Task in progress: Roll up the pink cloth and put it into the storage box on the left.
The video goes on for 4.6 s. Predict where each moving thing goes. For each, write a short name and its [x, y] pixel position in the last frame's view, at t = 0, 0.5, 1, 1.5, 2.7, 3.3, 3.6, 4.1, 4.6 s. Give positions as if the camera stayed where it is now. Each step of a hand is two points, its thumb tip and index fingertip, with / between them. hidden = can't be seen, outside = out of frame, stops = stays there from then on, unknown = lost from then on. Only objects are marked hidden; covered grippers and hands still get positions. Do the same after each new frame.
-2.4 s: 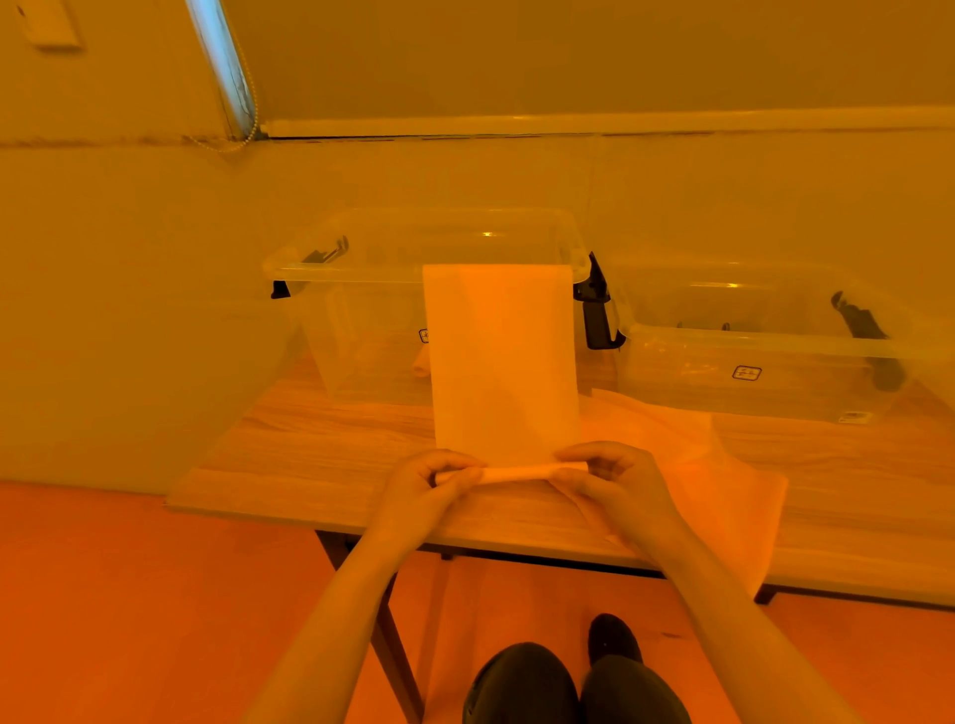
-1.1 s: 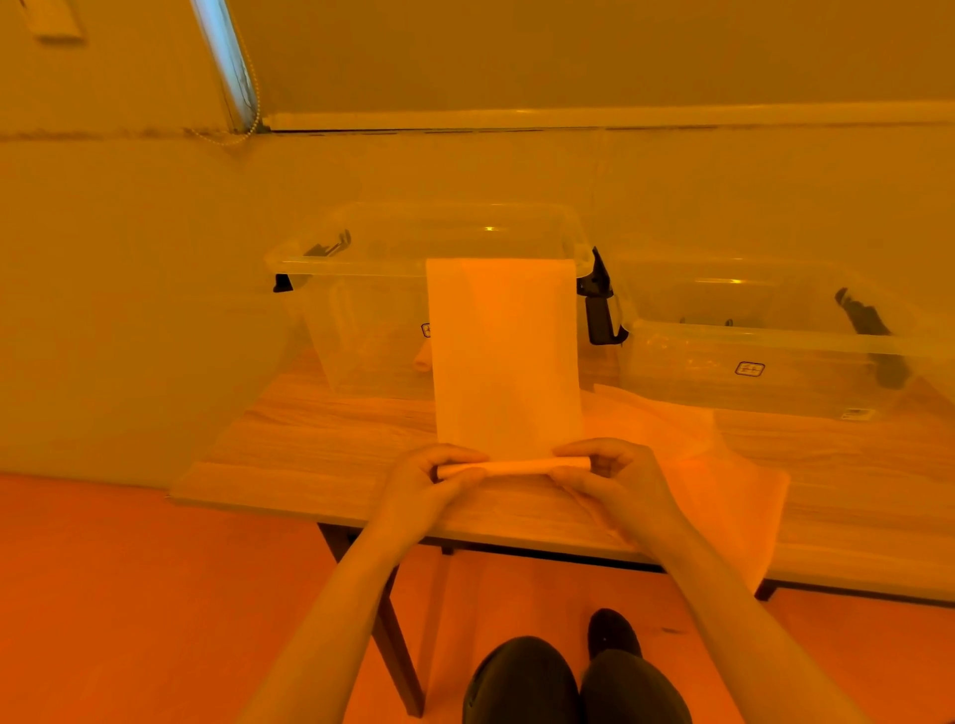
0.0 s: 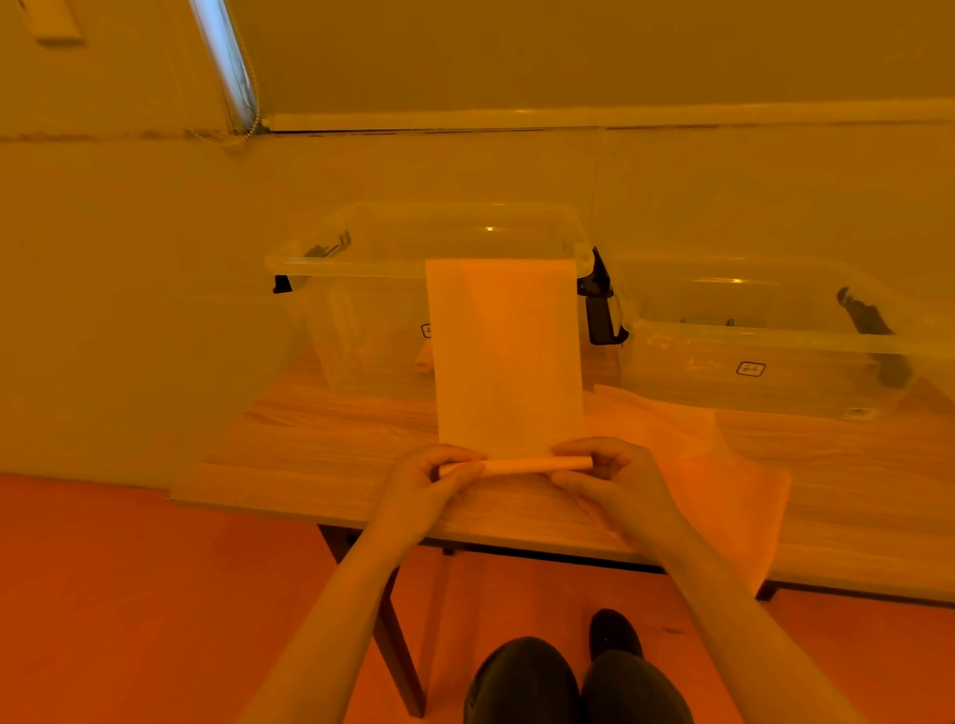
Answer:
right hand: [553, 473]/[552, 450] [559, 460]/[554, 454] [561, 459]/[555, 456] [563, 457]/[558, 453] [558, 468]/[559, 445] [557, 466]/[559, 452] [559, 460]/[558, 453] [554, 468]/[556, 450] [555, 473]/[557, 453]

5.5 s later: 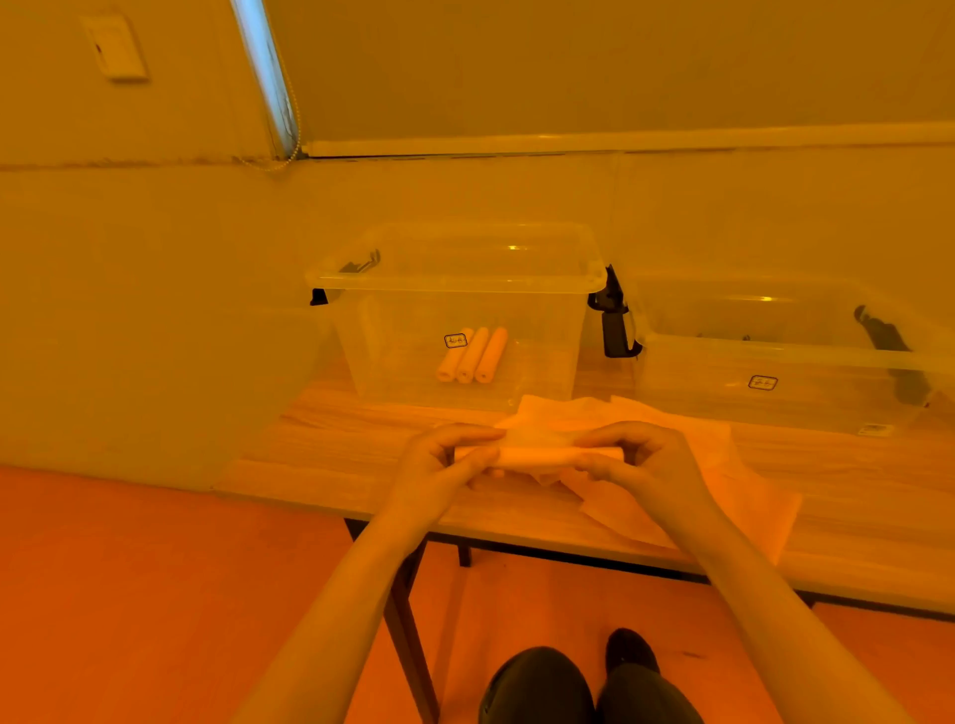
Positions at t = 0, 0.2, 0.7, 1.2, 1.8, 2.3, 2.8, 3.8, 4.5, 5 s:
pink cloth strip: [537, 446] [543, 448] [544, 464] [550, 447] [552, 438] [551, 473] [553, 479] [549, 470] [547, 463] [546, 453]
left hand: [494, 447]/[503, 432] [509, 451]/[510, 420] [509, 463]/[514, 439] [507, 422]/[506, 408] [501, 402]/[500, 386] [500, 445]/[501, 432] [507, 459]/[507, 439] [501, 441]/[508, 439] [505, 446]/[509, 438] [508, 442]/[508, 426]
right hand: [578, 459]/[576, 442] [584, 453]/[582, 432] [585, 453]/[584, 433] [602, 427]/[607, 408] [602, 393]/[605, 378] [596, 431]/[594, 425] [589, 444]/[591, 436] [584, 455]/[588, 437] [587, 448]/[590, 439] [585, 449]/[589, 424]

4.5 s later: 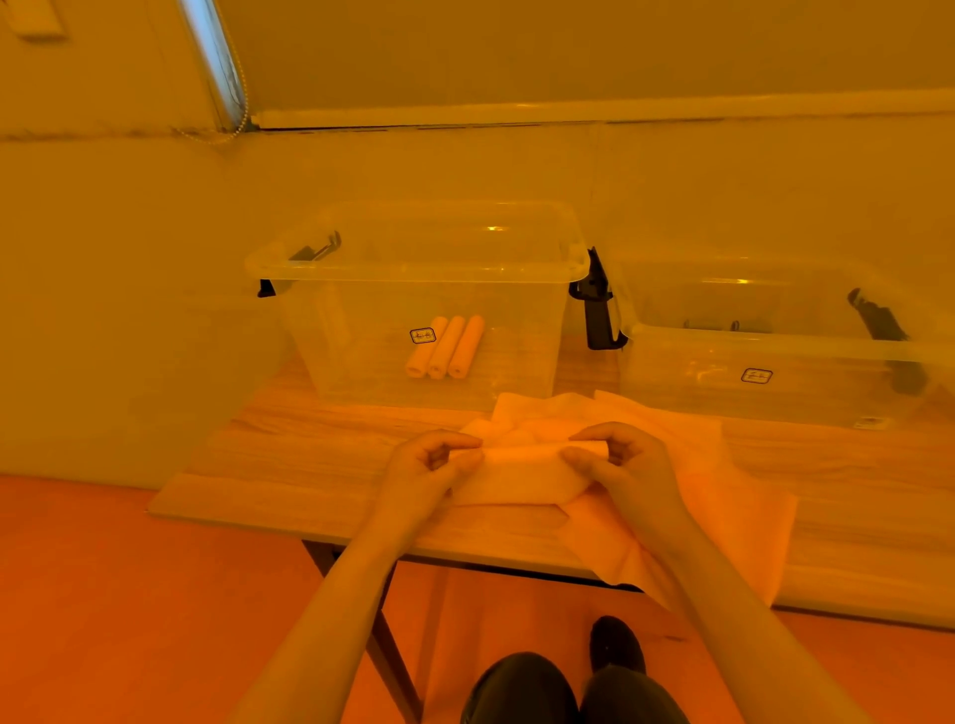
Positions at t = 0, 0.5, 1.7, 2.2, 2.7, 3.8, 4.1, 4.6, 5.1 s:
pink cloth strip: [524, 469] [521, 458] [525, 452] [520, 465] [521, 473] [514, 468] [515, 463] [527, 427] [579, 430]
left hand: [477, 450]/[481, 442] [480, 447]/[480, 430] [485, 422]/[486, 404] [484, 444]/[482, 423] [487, 450]/[483, 429] [484, 444]/[479, 431] [482, 444]/[479, 434] [493, 389]/[487, 376] [533, 377]/[532, 364]
right hand: [567, 451]/[570, 441] [565, 453]/[569, 425] [583, 417]/[590, 398] [575, 441]/[579, 416] [570, 445]/[573, 427] [570, 456]/[576, 425] [569, 456]/[574, 423] [585, 416]/[597, 385] [639, 400]/[645, 366]

